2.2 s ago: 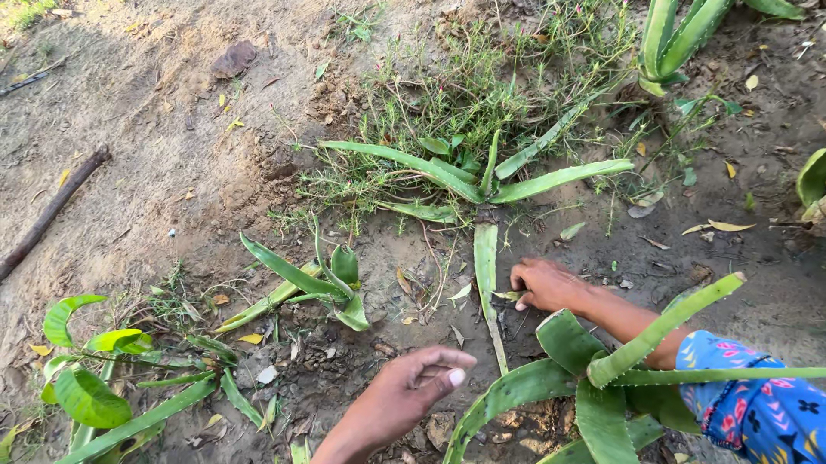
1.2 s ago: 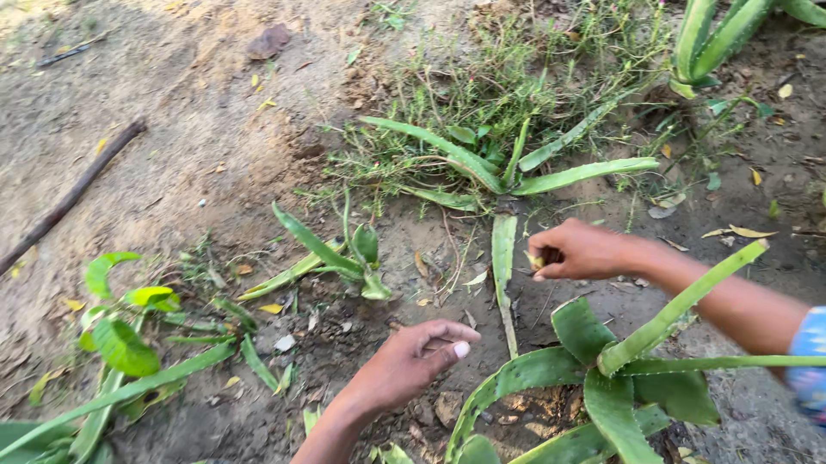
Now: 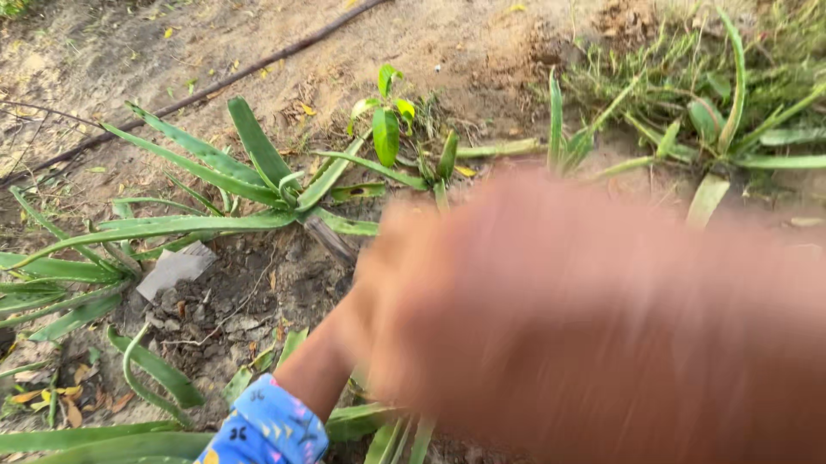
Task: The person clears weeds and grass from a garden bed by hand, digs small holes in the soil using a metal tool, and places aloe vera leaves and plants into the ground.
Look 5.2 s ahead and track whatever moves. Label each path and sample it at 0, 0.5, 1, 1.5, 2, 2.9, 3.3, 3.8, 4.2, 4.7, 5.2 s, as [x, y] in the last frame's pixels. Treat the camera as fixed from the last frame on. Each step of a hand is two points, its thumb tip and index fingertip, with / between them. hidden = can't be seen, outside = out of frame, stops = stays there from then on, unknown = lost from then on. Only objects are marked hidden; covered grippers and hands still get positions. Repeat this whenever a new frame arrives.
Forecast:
bunch of dry leaves, twigs and weeds: [544, 175] [419, 161] [311, 148] [433, 270] [513, 351] [498, 387] [506, 390] [492, 396] [483, 398] [469, 403] [469, 400]
left hand: [478, 256]/[484, 257] [465, 334]/[460, 325] [482, 290]/[482, 287] [458, 323]/[455, 317] [447, 353]/[446, 348] [443, 344]/[460, 331] [448, 346]/[453, 343] [451, 363]/[453, 361] [476, 398]/[474, 387] [347, 376]/[348, 361] [321, 396]/[329, 406]
right hand: [472, 371]/[428, 331] [478, 386]/[450, 360] [334, 145]/[334, 151] [466, 345]/[464, 338] [497, 351]/[495, 341] [481, 387]/[483, 375] [492, 391]/[493, 379] [483, 393]/[479, 386] [491, 385]/[478, 386] [463, 397]/[463, 394] [470, 395]/[466, 391]

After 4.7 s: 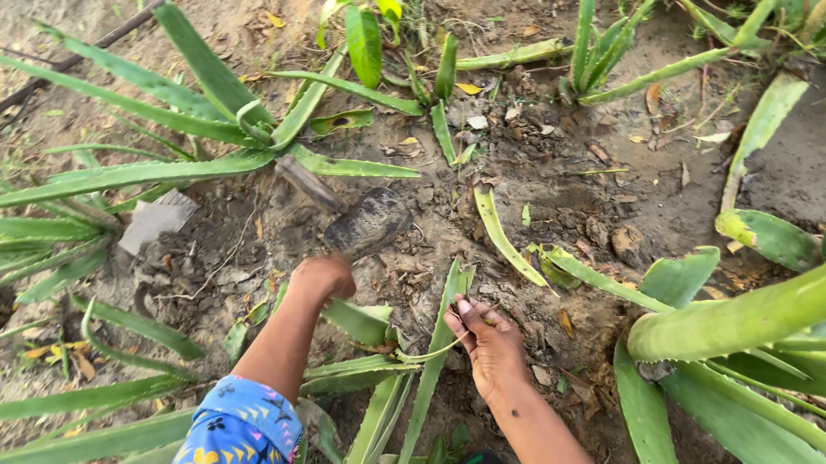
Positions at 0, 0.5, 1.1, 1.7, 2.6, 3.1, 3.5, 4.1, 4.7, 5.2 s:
bunch of dry leaves, twigs and weeds: [470, 312] [469, 309] [470, 313] [470, 316] [476, 320] [487, 314] [485, 295] [495, 313] [462, 376] [451, 418]
left hand: [339, 289]/[340, 272] [319, 304]/[328, 314] [325, 329]/[329, 330] [372, 322]/[370, 321] [377, 344]/[375, 353] [487, 299]/[485, 294] [461, 297]/[479, 286] [462, 303]/[467, 306] [449, 325]/[440, 305] [454, 325]/[448, 304]
right hand: [463, 307]/[463, 302] [471, 305]/[467, 300] [475, 306]/[474, 300] [474, 307]/[472, 301] [480, 309]/[476, 304] [490, 297]/[471, 303] [480, 307]/[480, 293] [499, 306]/[495, 303] [477, 369]/[465, 361] [458, 432]/[455, 428]

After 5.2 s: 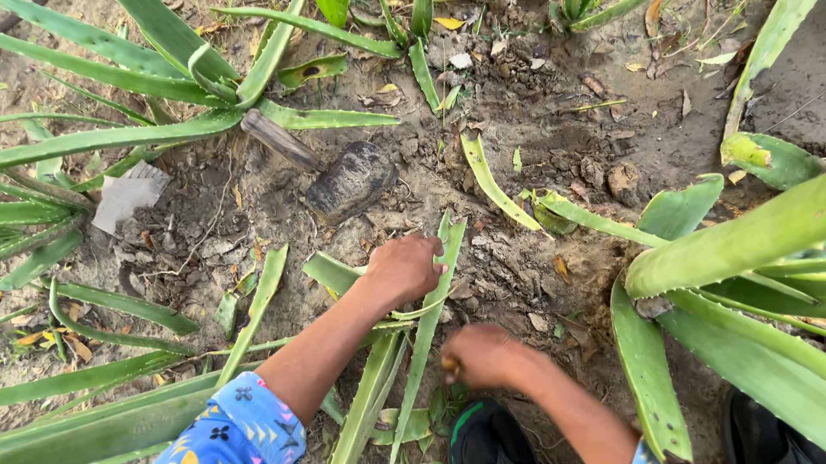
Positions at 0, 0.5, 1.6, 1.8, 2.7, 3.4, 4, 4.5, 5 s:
bunch of dry leaves, twigs and weeds: [450, 365] hidden [494, 313] [519, 313] [531, 299] [525, 286] [520, 276] [530, 284] [523, 276]
left hand: [444, 272]/[437, 252] [446, 273]/[436, 252] [494, 227]/[483, 200] [509, 225]/[491, 193] [516, 250]/[509, 228] [513, 220]/[555, 176] [499, 221]/[540, 215] [490, 166]/[512, 152] [492, 195]/[507, 201]
right hand: [458, 377]/[455, 374] [452, 379]/[447, 379] [504, 322]/[505, 301] [518, 319]/[536, 306] [544, 307]/[549, 282] [511, 294]/[520, 261] [520, 286]/[527, 250] [523, 292]/[539, 255] [517, 283]/[522, 265]

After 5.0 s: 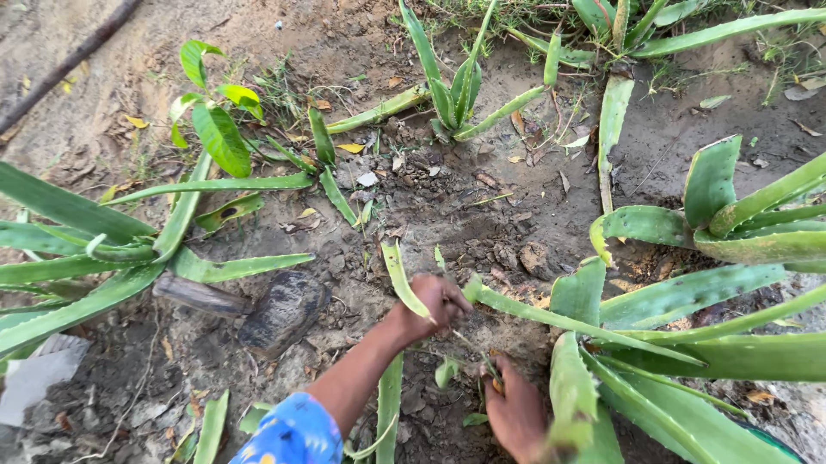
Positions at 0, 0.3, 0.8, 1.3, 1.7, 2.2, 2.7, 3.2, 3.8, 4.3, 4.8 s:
bunch of dry leaves, twigs and weeds: [494, 378] [467, 376] [456, 342] [461, 353] [465, 355] [470, 357] [448, 350] [421, 342] [222, 211] [245, 222] [219, 250]
left hand: [449, 306]/[463, 309] [455, 368]/[465, 367] [444, 369]/[453, 350] [441, 375]/[445, 369] [436, 405]/[453, 330] [423, 380]/[421, 402] [455, 368]/[466, 341] [423, 327]/[423, 320] [167, 183]/[186, 182] [177, 171]/[202, 168] [180, 239]/[197, 236]
right hand: [491, 386]/[491, 366] [472, 362]/[467, 362] [479, 328]/[455, 330] [484, 340]/[448, 342] [480, 335]/[455, 337] [493, 308]/[477, 342] [460, 317]/[418, 332] [449, 312]/[397, 317] [118, 83]/[119, 45] [317, 230]/[299, 184] [235, 342]/[254, 305]

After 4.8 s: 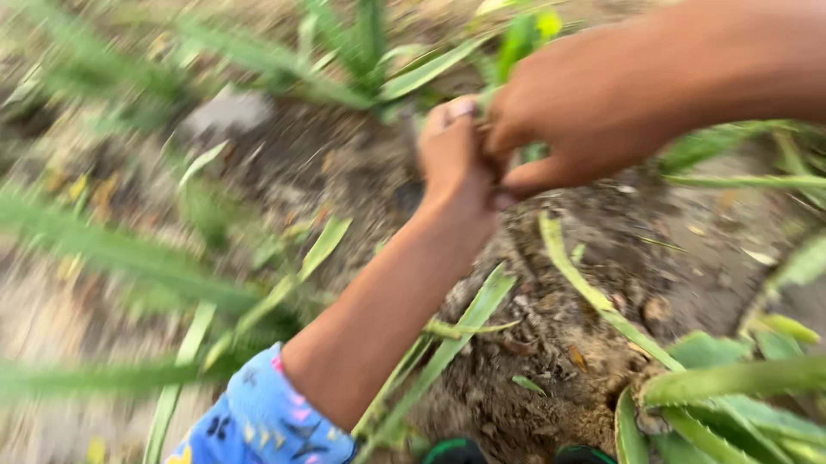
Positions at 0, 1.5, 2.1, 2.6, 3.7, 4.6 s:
bunch of dry leaves, twigs and weeds: [485, 126] outside hidden hidden hidden hidden
left hand: [467, 98]/[478, 104] outside [74, 459]/[99, 421] [151, 143]/[141, 136] [335, 200]/[324, 191] [316, 240]/[317, 234]
right hand: [505, 208]/[512, 189] outside outside/[137, 462] [164, 88]/[198, 79] [336, 200]/[335, 195] [343, 229]/[344, 219]

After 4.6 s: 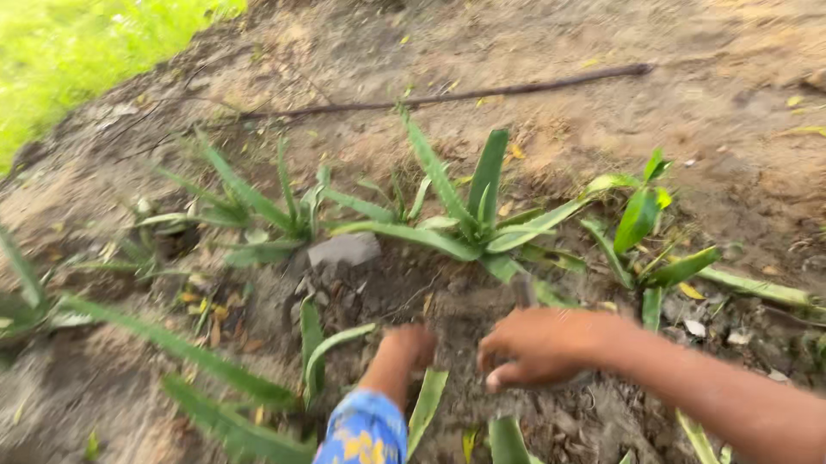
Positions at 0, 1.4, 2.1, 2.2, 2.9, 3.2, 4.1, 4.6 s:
grey piece of paper: [343, 250] [343, 250] [363, 230] [367, 229] [379, 224] [366, 230] [450, 297] [485, 356]
left hand: [420, 359]/[420, 351] [361, 294]/[345, 270] [360, 269]/[320, 249] [359, 264]/[324, 242] [359, 249]/[361, 231] [364, 252]/[363, 240] [444, 312]/[435, 301] [489, 305]/[487, 317]
right hand: [494, 389]/[489, 372] [471, 351]/[440, 317] [482, 368]/[452, 331] [483, 368]/[452, 332] [470, 371]/[455, 330] [480, 365]/[453, 327] [454, 354]/[465, 309] [460, 350]/[498, 285]

